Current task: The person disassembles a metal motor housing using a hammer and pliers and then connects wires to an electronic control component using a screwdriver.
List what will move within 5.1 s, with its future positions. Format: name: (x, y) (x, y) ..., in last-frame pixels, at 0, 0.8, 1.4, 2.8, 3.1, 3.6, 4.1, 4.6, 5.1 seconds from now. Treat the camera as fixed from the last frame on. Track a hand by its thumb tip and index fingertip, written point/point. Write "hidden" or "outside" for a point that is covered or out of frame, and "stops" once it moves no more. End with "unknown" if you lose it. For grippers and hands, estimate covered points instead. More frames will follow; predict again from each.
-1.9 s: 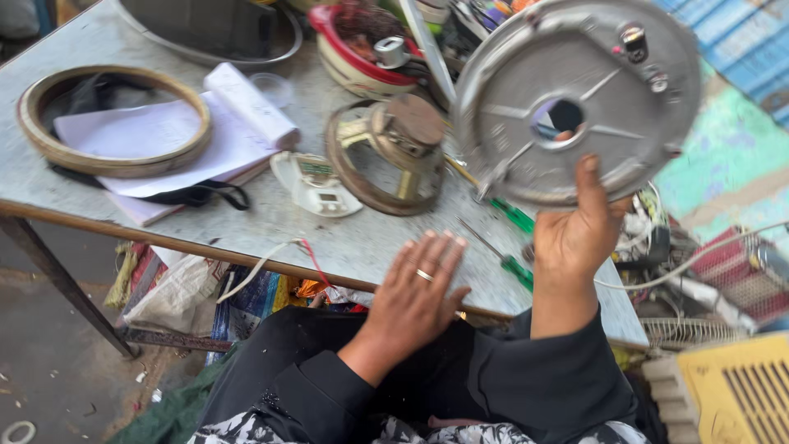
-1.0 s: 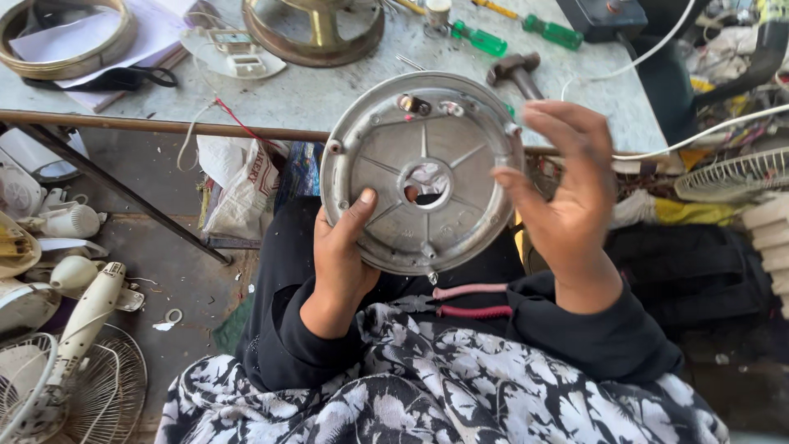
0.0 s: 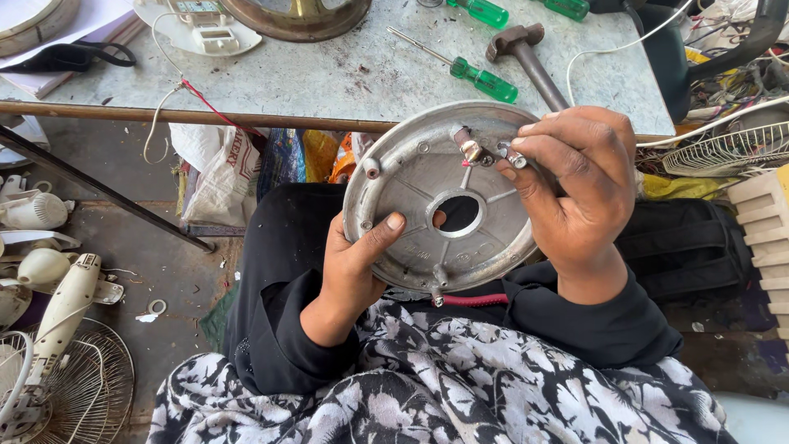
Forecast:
round metal housing plate: (450, 200) (455, 208) (343, 43) hidden hidden hidden hidden hidden hidden
white oval plastic panel: (201, 25) (201, 25) (201, 25) (201, 25) (201, 25) (201, 25) (201, 25) (201, 25) (218, 45)
small circuit board with white and red wires: (197, 9) (197, 9) (197, 9) (197, 9) (197, 9) (197, 9) (197, 9) (197, 9) (207, 24)
left hand: (396, 221)/(410, 193) (402, 220)/(410, 194) (223, 49)/(252, 17) unknown
right hand: (491, 160)/(515, 144) (469, 192)/(557, 83) (500, 150)/(526, 84) (475, 160)/(477, 124) (475, 178)/(481, 140) (452, 314)/(438, 297) (442, 336)/(423, 296) (414, 319)/(401, 286) (386, 303)/(373, 274)

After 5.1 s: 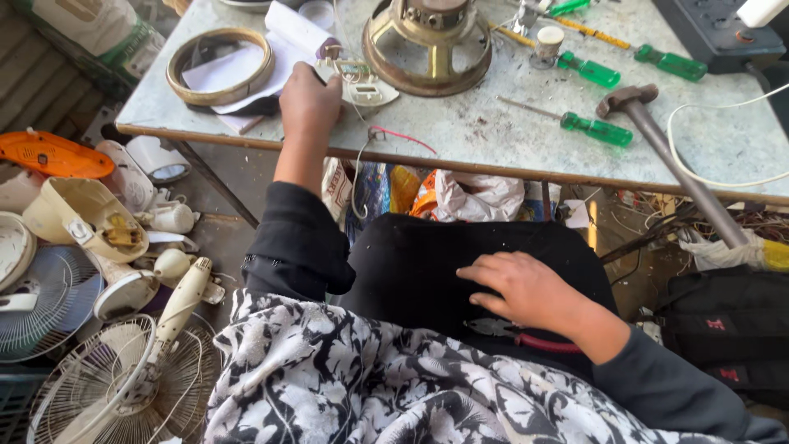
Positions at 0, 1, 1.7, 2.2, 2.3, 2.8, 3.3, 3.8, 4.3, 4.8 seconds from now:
white oval plastic panel: (361, 85) outside (398, 272) (413, 270) (414, 266) (415, 257) (389, 235) (372, 226) (380, 219) (387, 237)
small circuit board with white and red wires: (355, 70) (347, 88) (405, 263) (423, 263) (427, 259) (422, 251) (395, 226) (377, 215) (385, 213) (393, 232)
short green-handled screwdriver: (567, 6) (567, 6) (567, 6) (567, 6) (567, 6) (564, 36) (532, 35) (497, 34) (474, 252) (457, 276)
left hand: (335, 73)/(312, 77) outside (378, 234)/(393, 238) (384, 224)/(431, 233) (377, 214)/(431, 227) (387, 215)/(440, 233) (336, 191)/(407, 200) (307, 186)/(389, 187) (329, 210)/(395, 183) (343, 240)/(404, 191)
right hand: (475, 301)/(465, 275) (504, 240)/(504, 215) (588, 67)/(586, 63) (582, 26)/(562, 13) (580, 29)/(557, 14) (578, 29)/(569, 23) outside (500, 24)/(500, 1) (478, 262)/(457, 237) (472, 280)/(444, 264)

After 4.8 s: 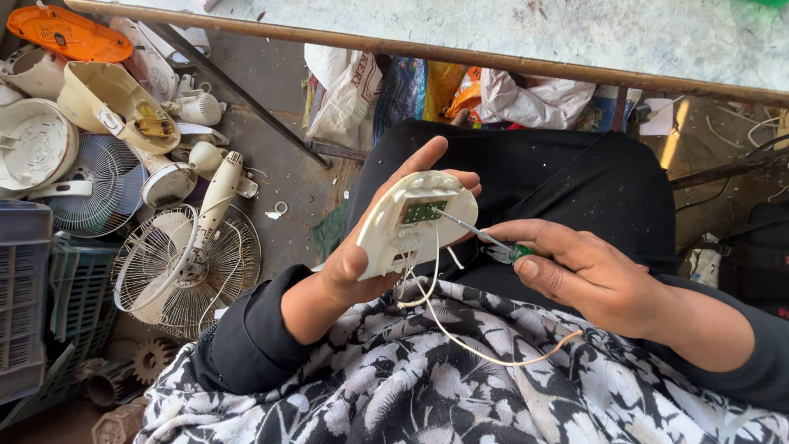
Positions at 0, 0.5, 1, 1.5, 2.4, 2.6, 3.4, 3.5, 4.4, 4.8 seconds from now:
white oval plastic panel: (415, 223) (427, 232) (434, 226) (433, 232) (442, 232) (444, 232) (445, 238) (445, 237) (463, 264) (460, 254)
small circuit board with white and red wires: (423, 212) (436, 224) (439, 218) (438, 220) (447, 218) (450, 218) (452, 225) (452, 225) (483, 252) (514, 262)
short green-handled screwdriver: (503, 247) (514, 255) (501, 243) (488, 230) (498, 228) (519, 234) (515, 240) (506, 238) (510, 290) (546, 308)
left hand: (353, 255)/(438, 145) (411, 302)/(449, 161) (443, 264)/(454, 163) (435, 238)/(451, 166) (433, 213)/(457, 169) (430, 213)/(460, 169) (427, 210)/(464, 176) (429, 210)/(464, 177) (463, 243)/(501, 207) (448, 239)/(496, 193)
right hand: (525, 261)/(487, 234) (519, 271)/(487, 240) (523, 268)/(483, 218) (519, 253)/(501, 224) (528, 249)/(520, 224) (526, 251)/(532, 231) (522, 262)/(528, 241) (524, 260)/(524, 237) (489, 273)/(491, 241) (518, 280)/(523, 271)

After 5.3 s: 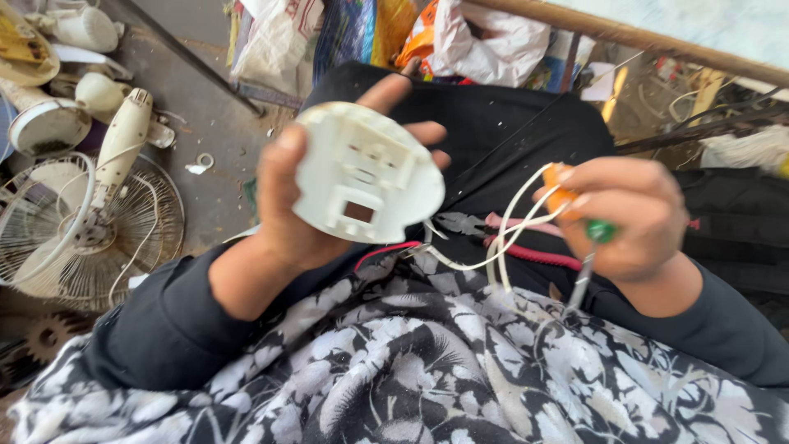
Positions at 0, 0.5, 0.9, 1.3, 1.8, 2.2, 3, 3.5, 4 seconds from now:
small circuit board with white and red wires: (557, 194) (707, 110) (697, 105) (599, 149) (581, 135) (432, 179) (475, 186) (478, 187) (469, 155)
short green-handled screwdriver: (593, 247) (767, 142) (719, 145) (675, 148) (626, 151) (571, 155) (541, 190) (547, 166) (612, 224)
left hand: (289, 130)/(398, 85) (325, 108)/(381, 98) (347, 149)/(355, 140) outside (432, 219)/(471, 151) (440, 188)/(459, 162) (465, 206)/(474, 188) (458, 196)/(470, 202) (447, 178)/(449, 175)
right hand: (548, 195)/(583, 196) (699, 108)/(710, 110) (699, 94)/(700, 89) (554, 140)/(567, 136) (561, 136)/(570, 130) (546, 178)/(542, 138) (512, 205)/(500, 189) (525, 188)/(516, 168) (628, 251)/(599, 194)

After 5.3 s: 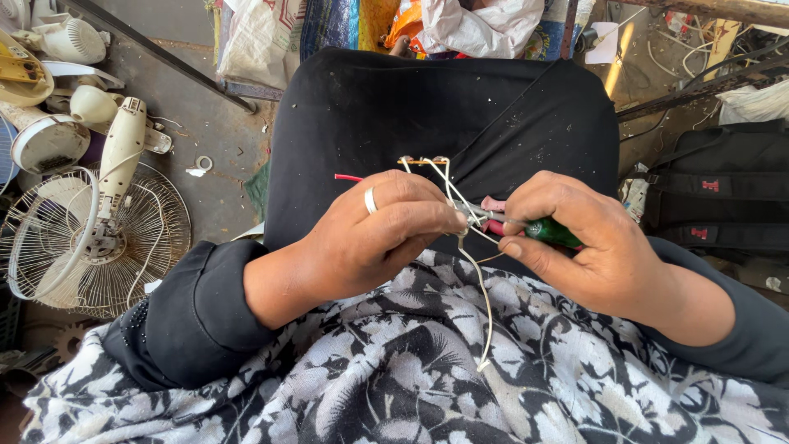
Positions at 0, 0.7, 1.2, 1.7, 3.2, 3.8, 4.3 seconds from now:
small circuit board with white and red wires: (444, 185) (443, 188) (431, 183) (437, 17) (421, 62) (428, 59) (439, 59)
short green-handled screwdriver: (533, 227) (530, 235) (551, 160) hidden outside stops
left hand: (447, 232)/(461, 217) (448, 272)/(464, 255) (429, 223)/(446, 212) outside outside outside outside
right hand: (506, 246)/(514, 226) (493, 266)/(500, 230) (551, 180)/(543, 157) unknown

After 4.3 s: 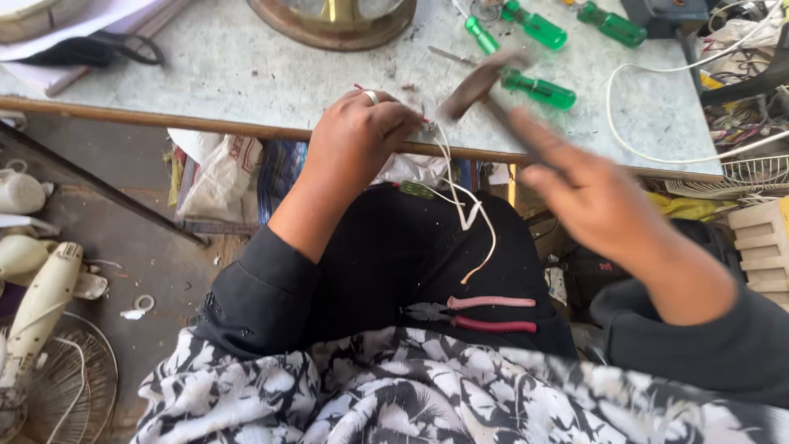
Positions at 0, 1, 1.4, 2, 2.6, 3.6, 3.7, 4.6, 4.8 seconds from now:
small circuit board with white and red wires: (432, 185) (442, 180) (439, 195) (525, 238) (559, 261) (532, 250) (536, 246) (355, 270) (342, 226)
metal hammer: (505, 117) (513, 128) (522, 118) (618, 139) stops
pliers with pink and red handles: (472, 313) (472, 313) (472, 313) (472, 313) (472, 313) (472, 313) (472, 313) (453, 292) (504, 275)
left hand: (414, 121)/(412, 117) (419, 130)/(393, 23) (425, 136)/(446, 96) (487, 220)/(545, 250) (554, 269)/(550, 246) (466, 249)/(467, 171) (447, 246)/(419, 148) (380, 227)/(397, 218) (415, 251)/(406, 218)
right hand: (530, 170)/(524, 105) (522, 180)/(522, 120) (544, 151)/(533, 106) (545, 236)/(562, 189) (572, 257)/(577, 242) (589, 218)/(573, 226) (589, 214)/(574, 223) (487, 319)/(465, 275) (526, 304)/(498, 264)

